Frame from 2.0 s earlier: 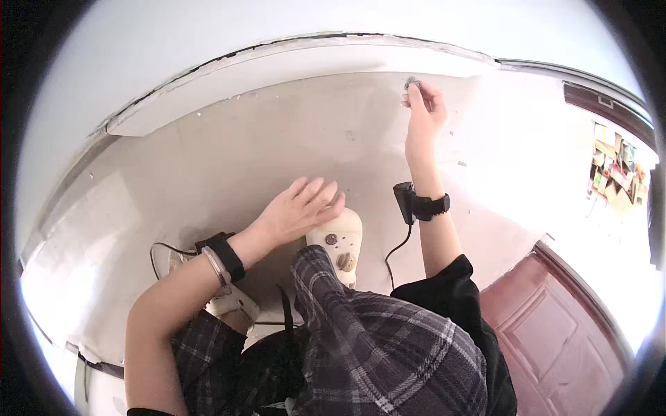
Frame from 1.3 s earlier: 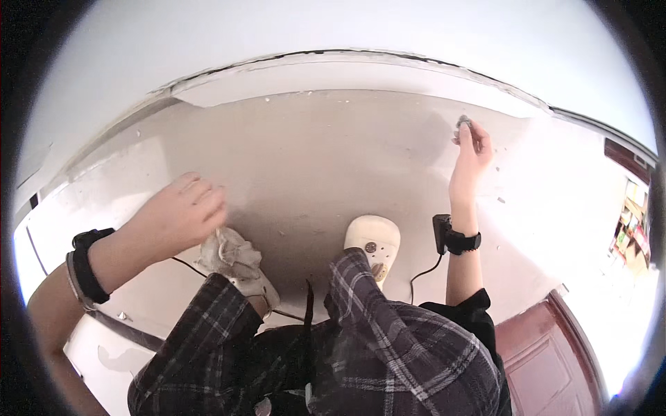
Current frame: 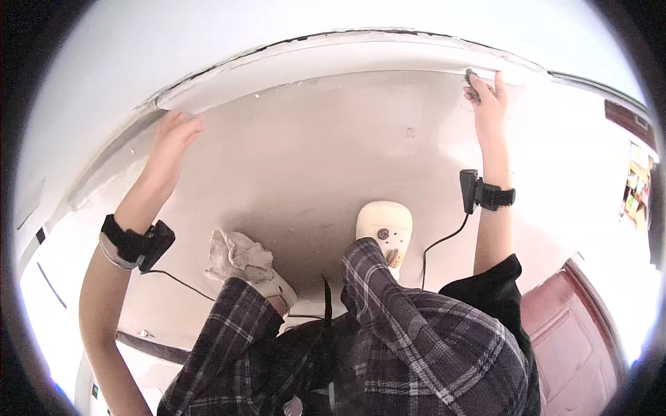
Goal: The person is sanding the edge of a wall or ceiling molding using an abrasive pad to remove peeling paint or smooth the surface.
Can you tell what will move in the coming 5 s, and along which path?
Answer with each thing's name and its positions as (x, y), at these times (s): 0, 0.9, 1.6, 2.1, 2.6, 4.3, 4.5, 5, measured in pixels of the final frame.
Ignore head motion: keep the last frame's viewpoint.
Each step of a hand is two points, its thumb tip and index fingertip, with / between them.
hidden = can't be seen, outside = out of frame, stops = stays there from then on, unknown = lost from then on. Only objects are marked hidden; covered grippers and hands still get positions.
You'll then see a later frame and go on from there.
steel wool scrubber: (471, 83) (482, 79) (466, 60) (443, 50) (465, 55) (173, 217) (179, 201) (209, 187)
crumpled gray cloth: (239, 258) (247, 247) (250, 246) (155, 283) (142, 276) (151, 207) (146, 210) (152, 265)
left hand: (199, 119)/(180, 111) (241, 253)/(245, 214) (238, 267)/(236, 236) (151, 294)/(135, 282) (137, 298)/(127, 284) (163, 222)/(164, 205) (157, 223)/(159, 205) (167, 268)/(171, 249)
right hand: (472, 78)/(493, 76) (485, 74)/(486, 69) (469, 61)/(469, 51) (448, 46)/(444, 32) (469, 55)/(468, 43) (178, 222)/(169, 210) (184, 208)/(174, 197) (212, 189)/(204, 177)

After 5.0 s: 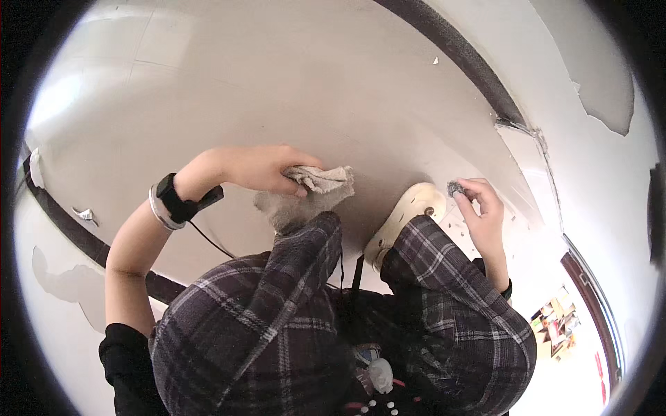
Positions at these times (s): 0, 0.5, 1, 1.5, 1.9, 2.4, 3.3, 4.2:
steel wool scrubber: (456, 189) (434, 126) (440, 110) (476, 122) (506, 129) (532, 144) (528, 137) (526, 140)
crumpled gray cloth: (310, 193) (332, 198) (326, 183) (344, 185) stops
left hand: (302, 200)/(327, 183) (292, 217)/(314, 194) (271, 213)/(280, 198) (250, 102)/(250, 97) (464, 135)/(455, 126) (459, 161)/(452, 153) (443, 156)/(438, 150) (433, 187)/(429, 183)
right hand: (460, 195)/(462, 180) (435, 134)/(436, 119) (440, 118)/(442, 103) (469, 126)/(478, 113) (501, 135)/(504, 132) (525, 139)/(532, 142) (521, 133)/(523, 136) (524, 135)/(525, 139)

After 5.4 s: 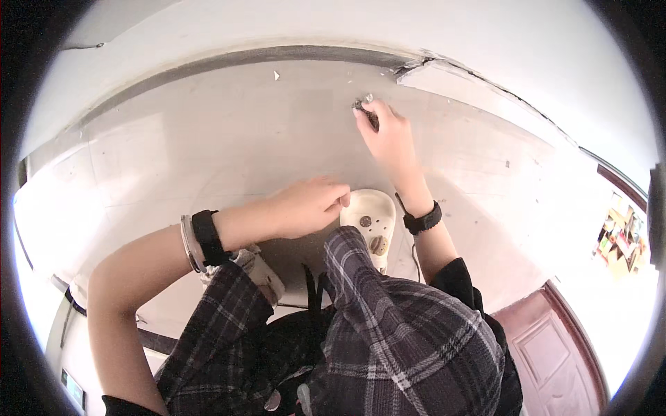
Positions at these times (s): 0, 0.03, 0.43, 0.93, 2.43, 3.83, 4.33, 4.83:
steel wool scrubber: (366, 112) (364, 110) (423, 106) (415, 74) (421, 68) (416, 77) (425, 75) (422, 76)
left hand: (338, 205)/(340, 204) (338, 205)/(340, 204) (337, 201)/(337, 197) (447, 132)/(408, 100) (462, 116)/(417, 82) (465, 120)/(446, 104) (467, 116)/(445, 97) (456, 102)/(430, 84)
right hand: (365, 111)/(373, 108) (361, 110)/(369, 108) (413, 106)/(421, 103) (409, 83)/(419, 69) (403, 70)/(413, 59) (410, 77)/(424, 68) (410, 71)/(420, 64) (404, 71)/(411, 62)

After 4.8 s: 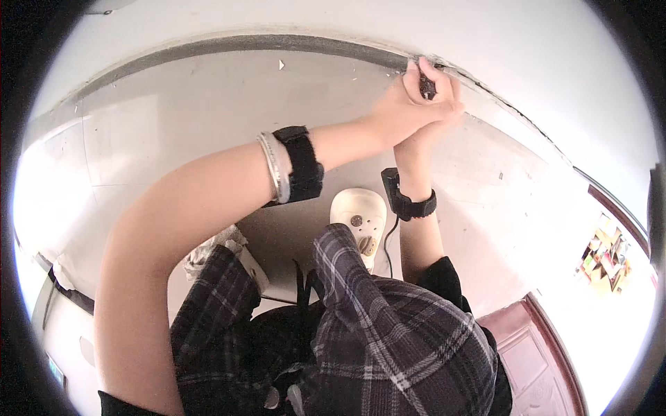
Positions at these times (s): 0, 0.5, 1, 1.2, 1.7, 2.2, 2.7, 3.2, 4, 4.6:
steel wool scrubber: (426, 81) (396, 76) (398, 73) (427, 81) (402, 72) (385, 70) (417, 76) (407, 74) (429, 85) (433, 85)
left hand: (458, 110)/(433, 90) (427, 101)/(403, 83) (444, 104)/(417, 82) (470, 101)/(427, 84) (439, 96)/(413, 79) (431, 93)/(405, 82) (454, 108)/(424, 80) (449, 99)/(424, 84) (459, 135)/(419, 100) (467, 124)/(431, 97)
right hand: (408, 74)/(416, 66) (386, 69)/(396, 59) (388, 66)/(394, 59) (406, 72)/(411, 65) (391, 64)/(397, 58) (378, 64)/(384, 55) (399, 66)/(399, 60) (396, 66)/(402, 61) (415, 82)/(433, 74) (415, 78)/(430, 73)

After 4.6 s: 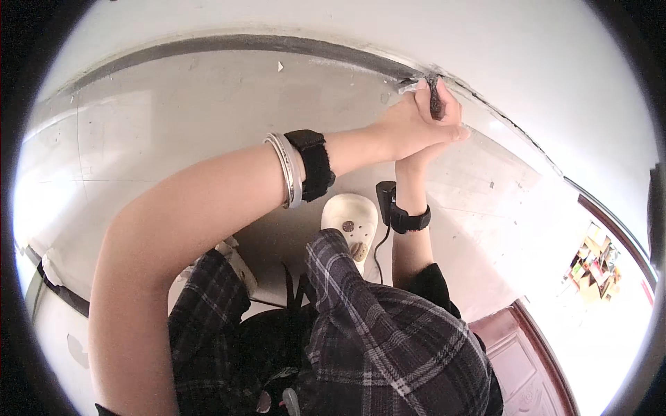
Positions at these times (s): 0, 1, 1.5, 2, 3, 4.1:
steel wool scrubber: (434, 96) (379, 82) (431, 94) (411, 88) (381, 91) (390, 90)
left hand: (465, 136)/(430, 107) (424, 130)/(400, 100) (461, 136)/(427, 100) (448, 121)/(421, 108) (416, 135)/(387, 108) (383, 94)/(377, 88)
right hand: (417, 88)/(431, 84) (366, 77)/(379, 69) (419, 85)/(427, 82) (399, 76)/(406, 72) (373, 93)/(385, 81) (388, 102)/(401, 83)

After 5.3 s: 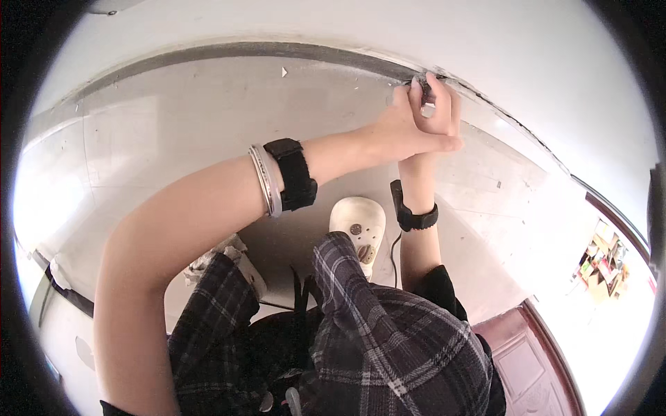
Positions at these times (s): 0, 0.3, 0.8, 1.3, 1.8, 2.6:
right hand: (410, 88)/(426, 77) (408, 84)/(424, 76) (406, 86)/(418, 75) (410, 78)/(422, 74) (406, 76)/(421, 75) (399, 77)/(416, 74)

